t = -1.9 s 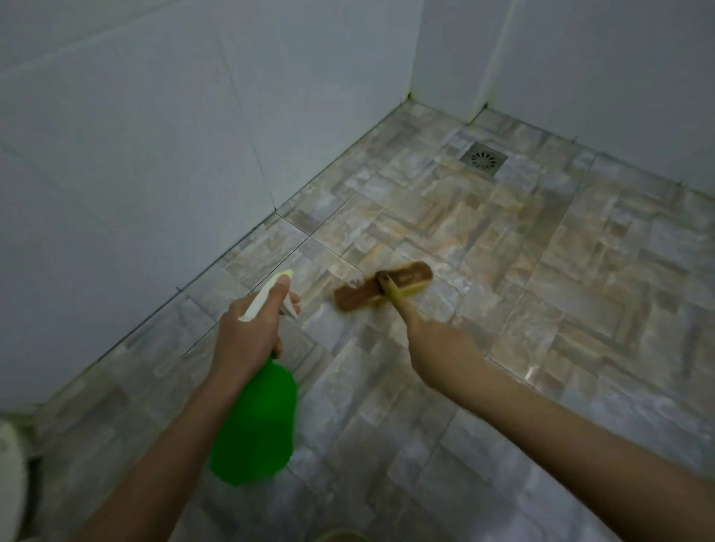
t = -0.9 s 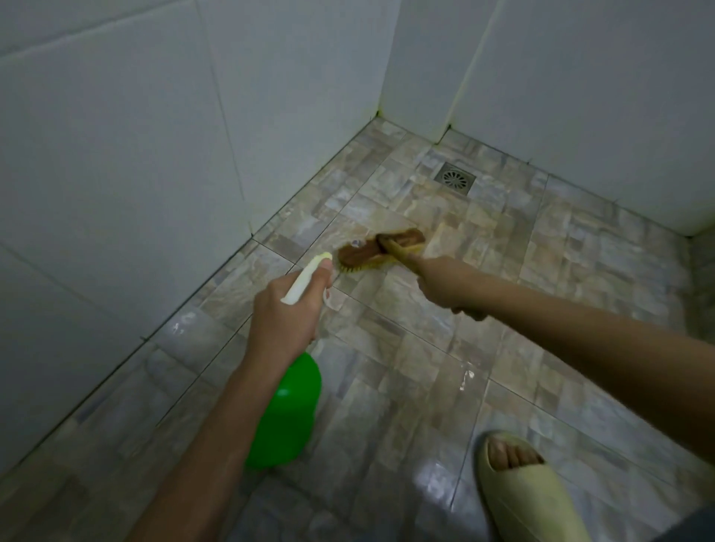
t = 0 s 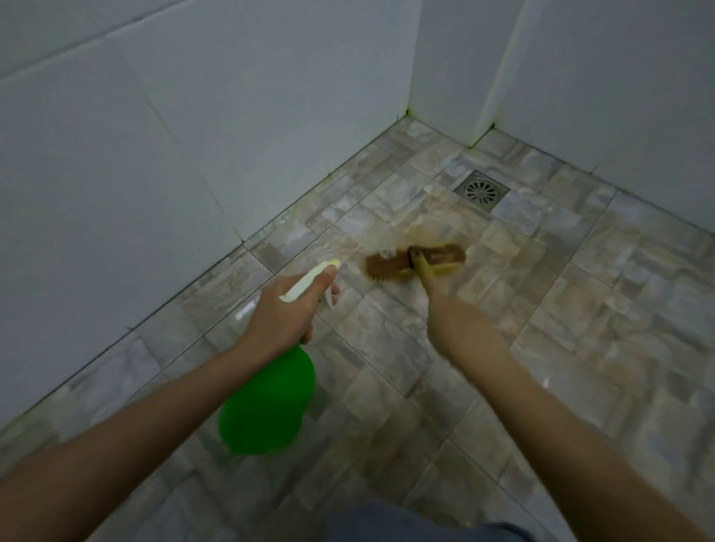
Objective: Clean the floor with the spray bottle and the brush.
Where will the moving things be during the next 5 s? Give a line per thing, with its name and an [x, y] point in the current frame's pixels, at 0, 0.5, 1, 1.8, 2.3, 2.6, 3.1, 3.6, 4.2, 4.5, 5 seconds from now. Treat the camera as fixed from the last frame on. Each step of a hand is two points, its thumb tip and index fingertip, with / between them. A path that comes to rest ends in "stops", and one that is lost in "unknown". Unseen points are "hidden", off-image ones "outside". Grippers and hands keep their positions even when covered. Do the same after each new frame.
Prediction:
green spray bottle with white trigger: [277, 378] [302, 364] [330, 343] [309, 315] [305, 301] [315, 305] [332, 352] [346, 382] [359, 380] [357, 378] [357, 353]
brown scrub brush with wooden handle: [417, 262] [448, 284] [464, 256] [442, 226] [467, 179] [465, 202] [507, 237] [539, 292] [509, 378] [515, 307] [515, 290]
left hand: [331, 261]/[338, 296] [360, 248]/[365, 284] [387, 248]/[383, 287] [354, 210]/[353, 253] [346, 198]/[355, 230] [363, 204]/[368, 241] [403, 257]/[405, 282] [421, 291]/[423, 313] [432, 290]/[441, 305] [435, 285]/[436, 312] [419, 262]/[425, 288]
right hand: [446, 316]/[428, 252] [475, 344]/[457, 281] [485, 307]/[472, 243] [454, 272]/[453, 228] [479, 214]/[474, 179] [480, 240]/[469, 192] [531, 285]/[506, 228] [566, 340]/[549, 290] [547, 459]/[534, 380] [541, 368]/[523, 302] [546, 349]/[527, 288]

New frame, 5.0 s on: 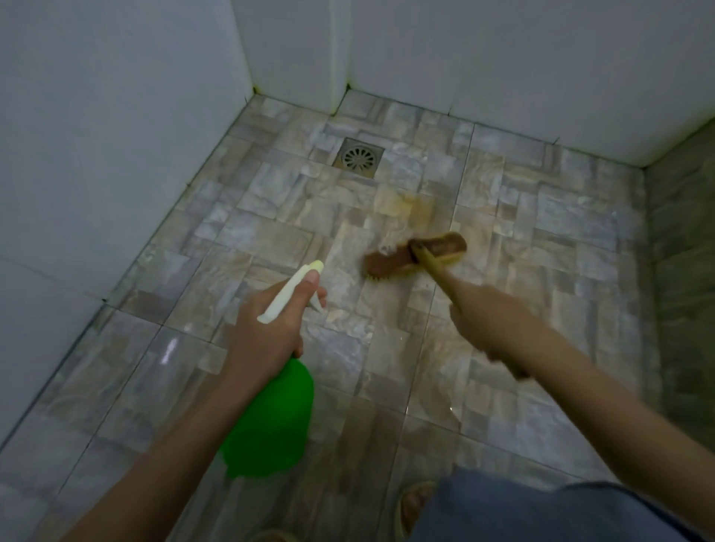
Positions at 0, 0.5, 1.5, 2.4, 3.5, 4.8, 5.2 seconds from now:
green spray bottle with white trigger: [277, 393] [273, 359] [247, 367] [341, 392] [366, 331] [277, 318] [227, 317]
brown scrub brush with wooden handle: [417, 254] [402, 206] [357, 150] [496, 220] [520, 222] [400, 180] [330, 190]
left hand: [310, 266]/[327, 290] [299, 238]/[317, 269] [258, 240]/[282, 254] [402, 276]/[406, 300] [406, 207]/[407, 252] [291, 199]/[312, 214] [226, 197]/[255, 214]
right hand: [460, 300]/[426, 249] [448, 244]/[420, 208] [386, 180]/[350, 142] [519, 265]/[494, 209] [542, 278]/[525, 216] [445, 222]/[402, 169] [383, 237]/[335, 186]

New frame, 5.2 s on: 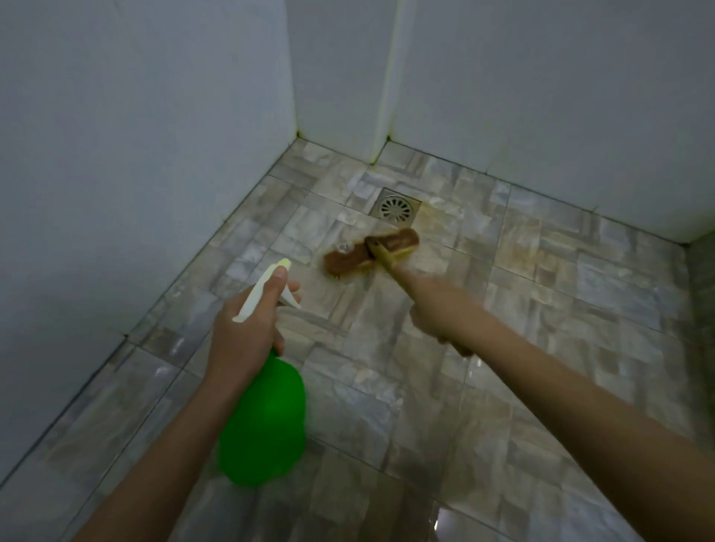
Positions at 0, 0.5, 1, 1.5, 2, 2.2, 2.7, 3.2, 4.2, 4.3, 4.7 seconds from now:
green spray bottle with white trigger: [267, 393] [195, 387] [170, 361] [159, 354] [156, 365] [168, 356] [204, 353] [220, 347] [170, 397] [161, 404] [118, 443]
brown scrub brush with wooden handle: [374, 250] [305, 193] [305, 154] [271, 184] [264, 169] [298, 161] [318, 173] [352, 186] [264, 188] [291, 213] [244, 242]
left hand: [281, 262]/[306, 279] [192, 252]/[227, 266] [162, 241]/[192, 249] [148, 238]/[178, 242] [147, 252]/[176, 253] [165, 238]/[190, 254] [187, 238]/[227, 260] [220, 230]/[246, 244] [155, 267]/[193, 288] [141, 272]/[178, 290] [85, 302]/[144, 317]
right hand: [425, 303]/[380, 247] [351, 220]/[307, 182] [306, 192]/[311, 175] [305, 225]/[283, 177] [319, 168]/[303, 154] [347, 163]/[331, 152] [366, 171]/[347, 167] [394, 178]/[372, 175] [306, 197]/[294, 188] [334, 207]/[328, 205] [294, 271]/[266, 244]

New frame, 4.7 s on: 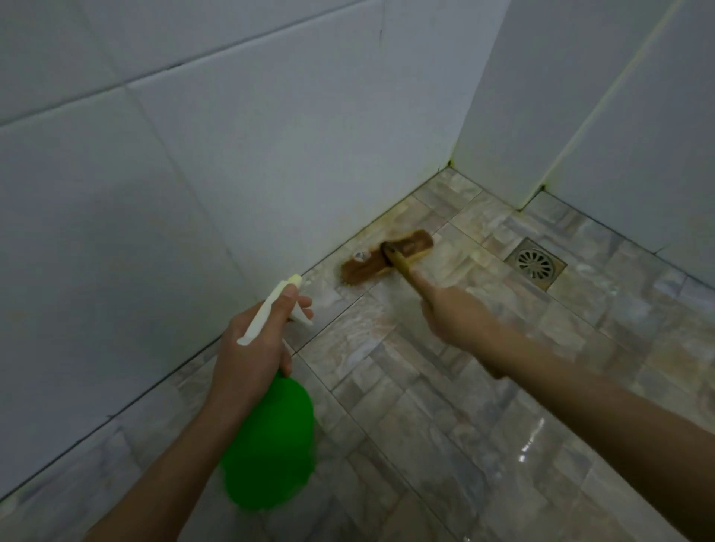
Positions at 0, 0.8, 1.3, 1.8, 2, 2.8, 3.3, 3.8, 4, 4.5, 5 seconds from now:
green spray bottle with white trigger: [275, 413] [210, 455] [216, 455] [245, 411] [249, 406] outside outside outside outside outside outside
brown scrub brush with wooden handle: [389, 256] [286, 300] [362, 240] [434, 185] [414, 195] [356, 262] [214, 351] [94, 454] [142, 465] [229, 488] [253, 411]
left hand: [287, 280]/[315, 305] [222, 304]/[255, 318] [228, 312]/[261, 329] [256, 282]/[281, 295] [257, 294]/[287, 298] [125, 395]/[163, 387] outside/[5, 512] outside outside outside outside/[127, 532]
right hand: [427, 297]/[408, 264] [356, 348]/[332, 312] [422, 275]/[400, 247] [472, 215]/[460, 189] [463, 224]/[446, 199] [387, 314]/[373, 274] [275, 412]/[243, 362] [178, 506]/[145, 457] [235, 485]/[175, 449] [309, 528]/[249, 482] [307, 443]/[257, 404]

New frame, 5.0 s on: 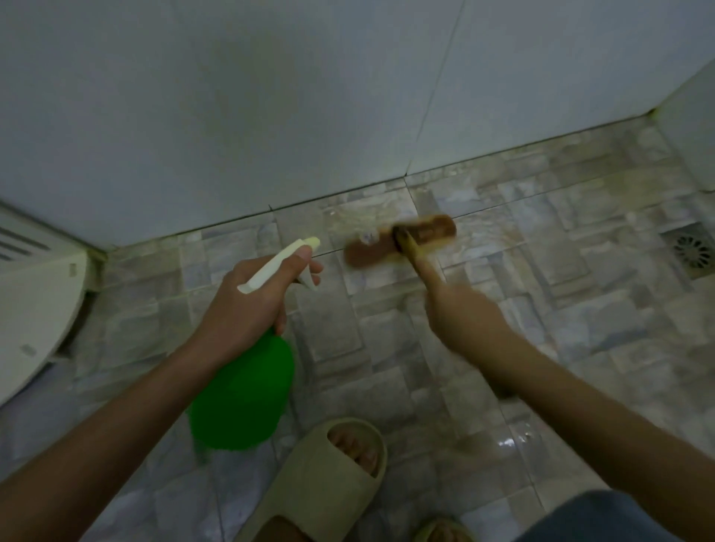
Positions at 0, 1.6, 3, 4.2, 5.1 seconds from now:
green spray bottle with white trigger: [250, 367] [465, 241] [494, 288] [575, 396] outside
brown scrub brush with wooden handle: [402, 240] [609, 171] [688, 203] outside outside
left hand: [306, 239]/[323, 260] [554, 146]/[545, 185] [595, 220]/[576, 231] outside/[692, 388] outside
right hand: [432, 285]/[409, 236] [643, 204]/[625, 165] [707, 239]/[706, 200] outside outside

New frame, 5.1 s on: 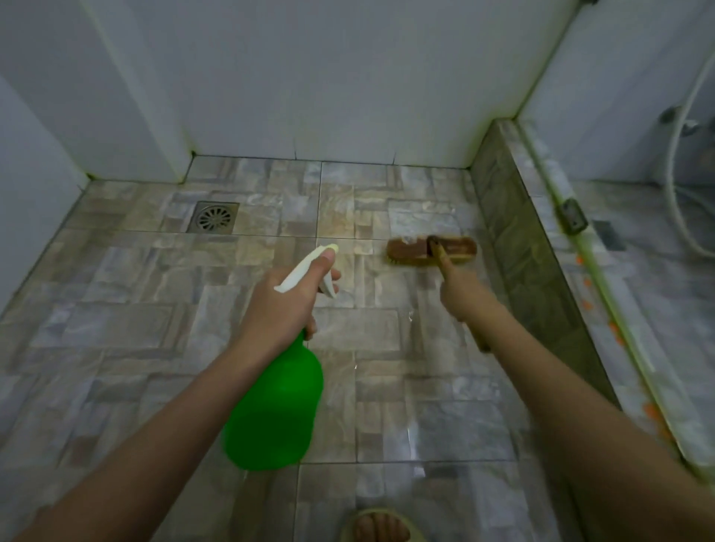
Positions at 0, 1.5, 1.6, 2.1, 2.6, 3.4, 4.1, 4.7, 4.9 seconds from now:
green spray bottle with white trigger: [281, 380] [338, 251] [340, 246] [329, 253] [321, 245] [279, 253] [150, 267] [107, 295] [115, 297]
brown scrub brush with wooden handle: [433, 249] [436, 159] [435, 162] [426, 159] [397, 159] [352, 155] [280, 155] [219, 161] [212, 192]
left hand: [334, 241]/[347, 268] [364, 160]/[374, 188] [362, 154]/[373, 184] [345, 157]/[353, 192] [338, 147]/[344, 184] [289, 159]/[304, 181] [136, 167]/[158, 173] [75, 191]/[99, 192] [90, 197]/[116, 201]
right hand: [450, 284]/[435, 239] [439, 202]/[442, 167] [432, 206]/[437, 173] [434, 198]/[436, 166] [410, 199]/[407, 166] [355, 183]/[361, 162] [276, 189]/[283, 165] [235, 189]/[219, 155] [243, 221]/[220, 190]

